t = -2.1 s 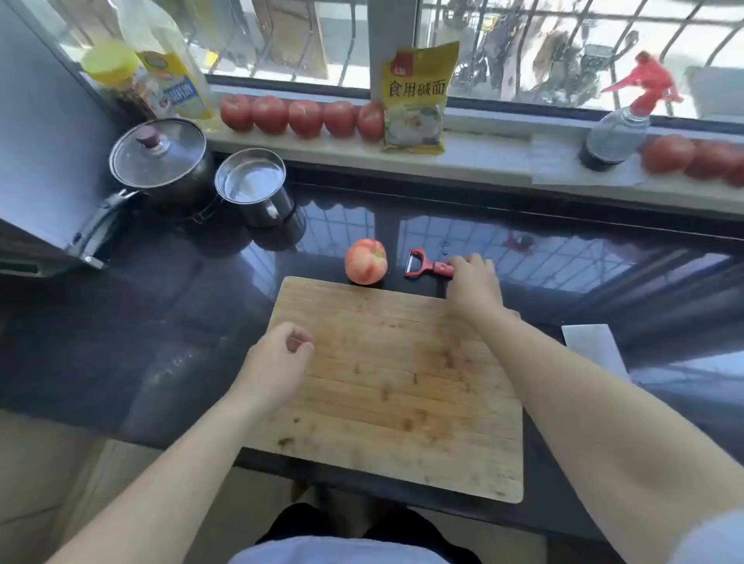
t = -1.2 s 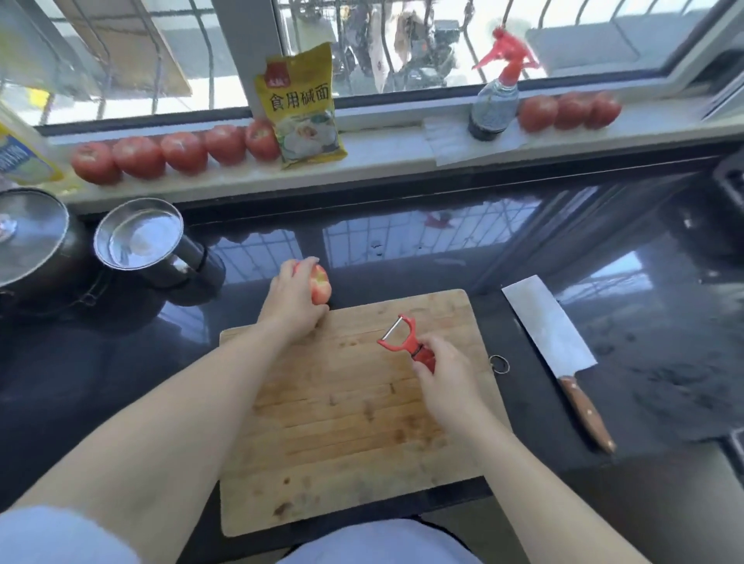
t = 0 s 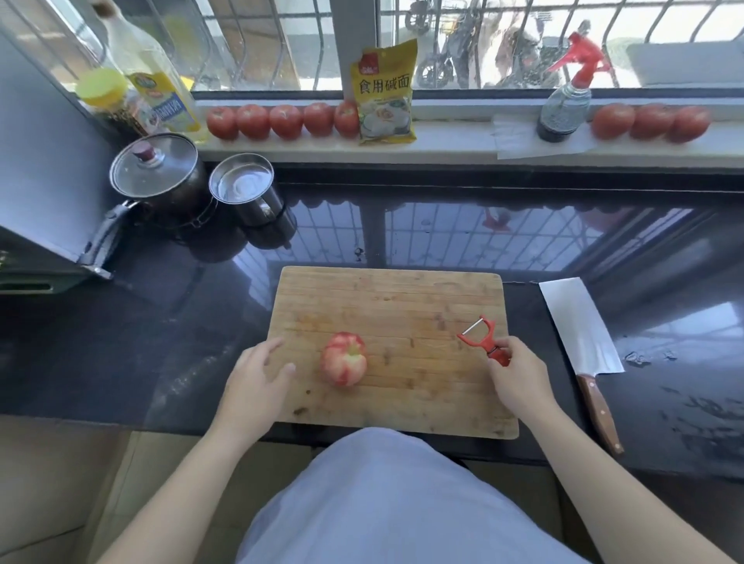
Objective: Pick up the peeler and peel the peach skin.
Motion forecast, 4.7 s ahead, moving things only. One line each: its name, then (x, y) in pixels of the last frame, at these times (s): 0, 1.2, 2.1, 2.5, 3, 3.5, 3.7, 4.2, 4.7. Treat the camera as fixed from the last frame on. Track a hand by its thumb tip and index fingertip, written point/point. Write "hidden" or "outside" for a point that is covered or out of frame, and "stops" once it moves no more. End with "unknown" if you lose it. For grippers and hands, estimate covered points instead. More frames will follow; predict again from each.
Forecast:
peach: (344, 359) (322, 350) (340, 372) (344, 366) (345, 378) (358, 380) (359, 379) (359, 372) (352, 370)
red peeler: (487, 343) (469, 352) (469, 352) (469, 352) (451, 351) (409, 372) (398, 372) (423, 351) (443, 355)
left hand: (288, 361)/(284, 336) (314, 338)/(333, 340) (318, 339)/(352, 354) (352, 358)/(335, 339) (348, 372)/(344, 355) (357, 352)/(365, 360) (363, 350)/(375, 358) (354, 345)/(356, 351) (336, 348)/(357, 353)
right hand: (491, 356)/(485, 343) (467, 379)/(478, 362) (466, 378)/(478, 363) (467, 378)/(480, 364) (468, 372)/(451, 353) (402, 354)/(419, 374) (396, 353)/(411, 373) (411, 334)/(427, 357) (438, 341)/(448, 364)

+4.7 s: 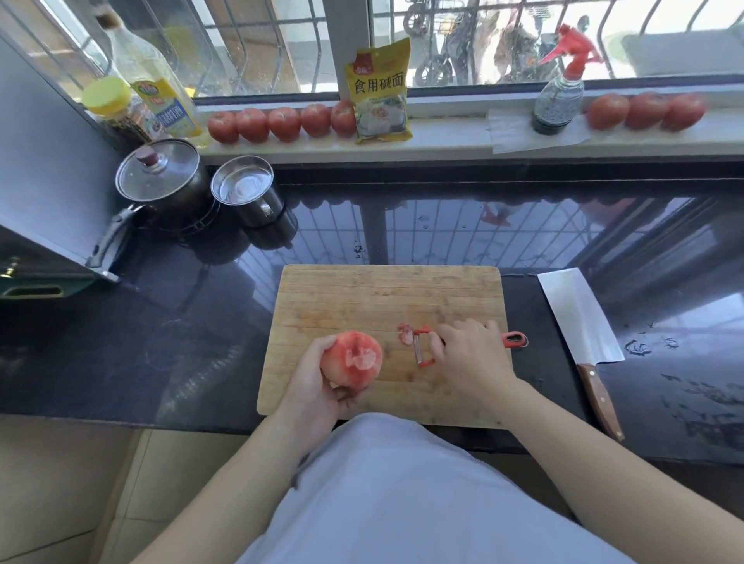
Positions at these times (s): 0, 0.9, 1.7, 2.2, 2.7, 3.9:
red peeler: (442, 344) (403, 343) (400, 341) (386, 343) (420, 312) (448, 319)
left hand: (336, 337)/(358, 344) (352, 331)/(352, 335) (347, 315)/(373, 340) (353, 332)/(384, 354) (355, 337)/(370, 358) (342, 328)/(361, 334)
right hand: (437, 331)/(447, 352) (396, 328)/(410, 354) (388, 324)/(411, 334) (365, 328)/(395, 331) (412, 304)/(421, 317) (439, 312)/(449, 322)

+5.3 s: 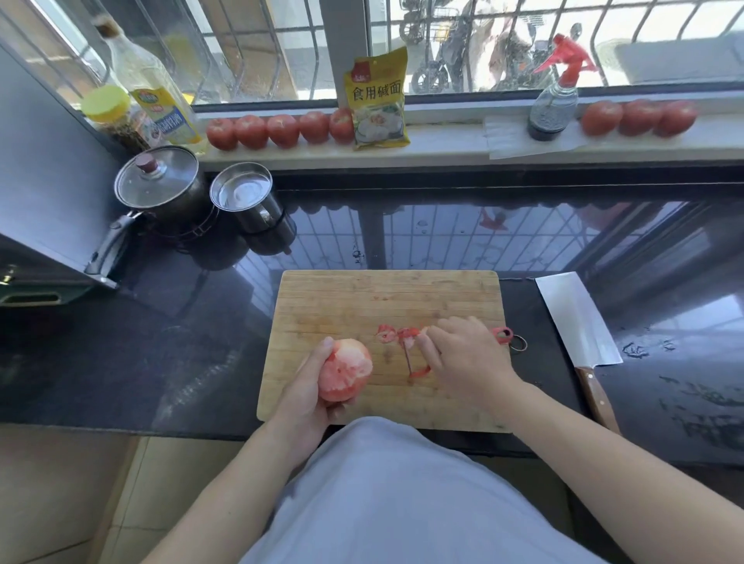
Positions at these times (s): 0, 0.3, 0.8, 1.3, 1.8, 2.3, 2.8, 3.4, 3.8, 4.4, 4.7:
peach: (345, 370) (352, 369) (345, 367) (342, 368) (336, 376) (321, 369) (328, 357) (344, 361) stops
red peeler: (430, 350) (394, 361) (439, 342) (449, 322) (461, 384) (502, 327) (463, 324) (394, 354) (431, 338) (418, 350) (450, 353)
left hand: (336, 338)/(352, 351) (345, 330)/(362, 347) (332, 330)/(359, 347) (323, 330)/(352, 345) (323, 338)/(347, 355) (309, 335)/(332, 350) (318, 331)/(328, 341) (342, 341)/(339, 338) (341, 338)/(339, 334) (332, 334)/(341, 332) (332, 332)/(343, 336)
right hand: (425, 330)/(441, 353) (386, 337)/(408, 355) (431, 333)/(433, 337) (448, 315)/(444, 333) (470, 396)/(469, 393) (478, 342)/(492, 329) (454, 330)/(442, 327) (405, 350)/(396, 345) (440, 353)/(434, 336) (433, 351)/(427, 345) (461, 359)/(452, 345)

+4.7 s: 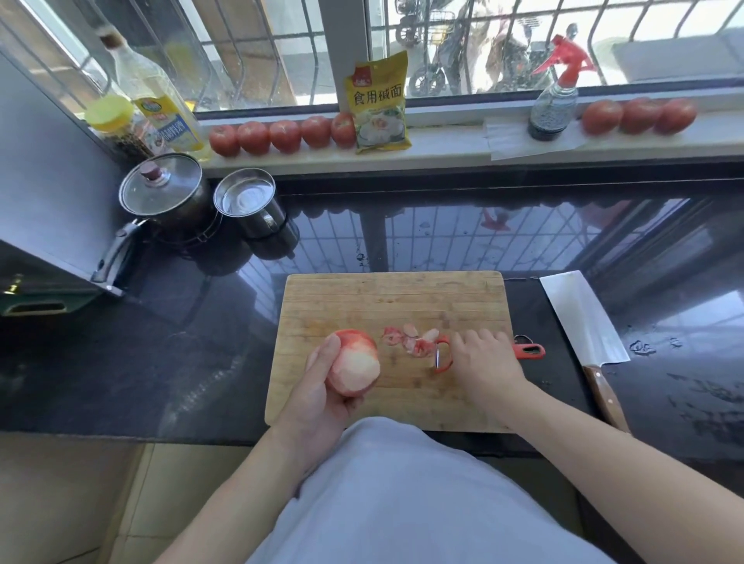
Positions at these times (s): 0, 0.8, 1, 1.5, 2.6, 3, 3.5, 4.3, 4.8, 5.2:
peach: (353, 363) (362, 377) (359, 377) (359, 374) (360, 372) (364, 372) (355, 366) (357, 369) (366, 373) (358, 371)
red peeler: (457, 354) (393, 353) (398, 351) (444, 345) (431, 338) (423, 336) (398, 352) (417, 343) (435, 332) (470, 327)
left hand: (339, 336)/(350, 338) (356, 355)/(363, 344) (359, 354)/(360, 346) (356, 358)/(356, 349) (353, 352)/(359, 354) (353, 354)/(365, 349) (349, 338)/(381, 351) (351, 335)/(377, 353) (366, 346)/(379, 355) (353, 344)/(377, 357)
right hand: (468, 360)/(459, 346) (404, 335)/(394, 330) (413, 332)/(404, 332) (450, 351)/(447, 338) (445, 345)/(437, 333) (441, 347)/(430, 333) (415, 348)/(411, 351) (433, 344)/(427, 343) (456, 346)/(447, 335) (468, 327)/(466, 303)

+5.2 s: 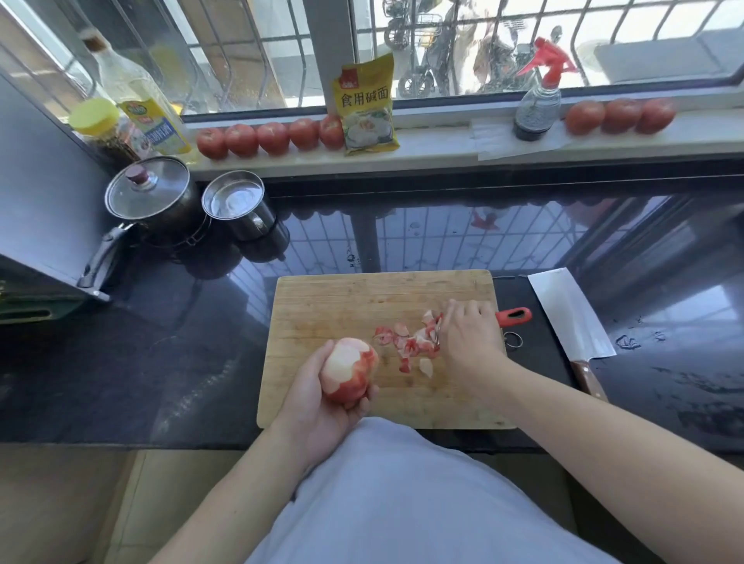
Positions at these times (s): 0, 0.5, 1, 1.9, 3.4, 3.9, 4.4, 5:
peach: (349, 371) (346, 373) (356, 372) (359, 365) (356, 366) (357, 366) (349, 360) (364, 364)
red peeler: (459, 326) (438, 331) (385, 360) (447, 338) (446, 326) (398, 349) (432, 342) (396, 353)
left hand: (343, 344)/(367, 357) (342, 342)/(368, 362) (356, 340)/(376, 361) (354, 334)/(377, 355) (352, 343)/(365, 349) (347, 327)/(362, 340) (342, 324)/(357, 341) (358, 326)/(372, 343)
right hand: (457, 326)/(455, 301) (447, 340)/(439, 326) (401, 343)/(395, 349) (461, 347)/(450, 326) (451, 348)/(446, 331) (415, 343)/(408, 347) (441, 355)/(434, 329) (412, 329)/(410, 346)

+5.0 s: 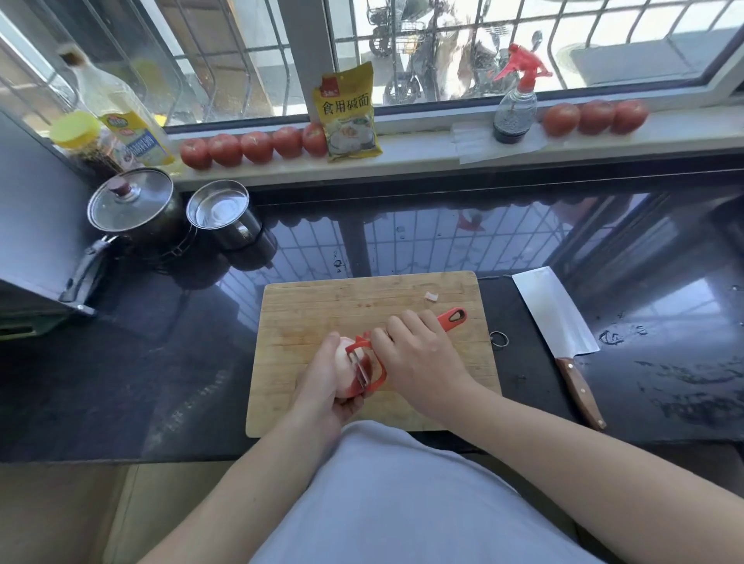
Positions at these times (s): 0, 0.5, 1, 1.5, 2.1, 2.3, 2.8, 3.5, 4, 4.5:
red peeler: (380, 356) (420, 343) (394, 346) (432, 326) (386, 360) (417, 336) (436, 325) (446, 341) (380, 358) (460, 325)
left hand: (342, 331)/(358, 347) (329, 327)/(363, 352) (352, 338)/(371, 361) (339, 338)/(368, 361) (351, 339)/(375, 360) (351, 342)/(363, 355) (339, 334)/(356, 350) (336, 336)/(353, 350) (338, 329)/(365, 345) (345, 332)/(362, 345)
right hand: (395, 332)/(394, 349) (433, 344)/(424, 333) (411, 339)/(403, 342) (448, 340)/(435, 319) (396, 346)/(390, 350) (434, 342)/(425, 336) (447, 342)/(435, 317) (461, 357)/(453, 348) (393, 350)/(388, 355) (464, 334)/(459, 321)

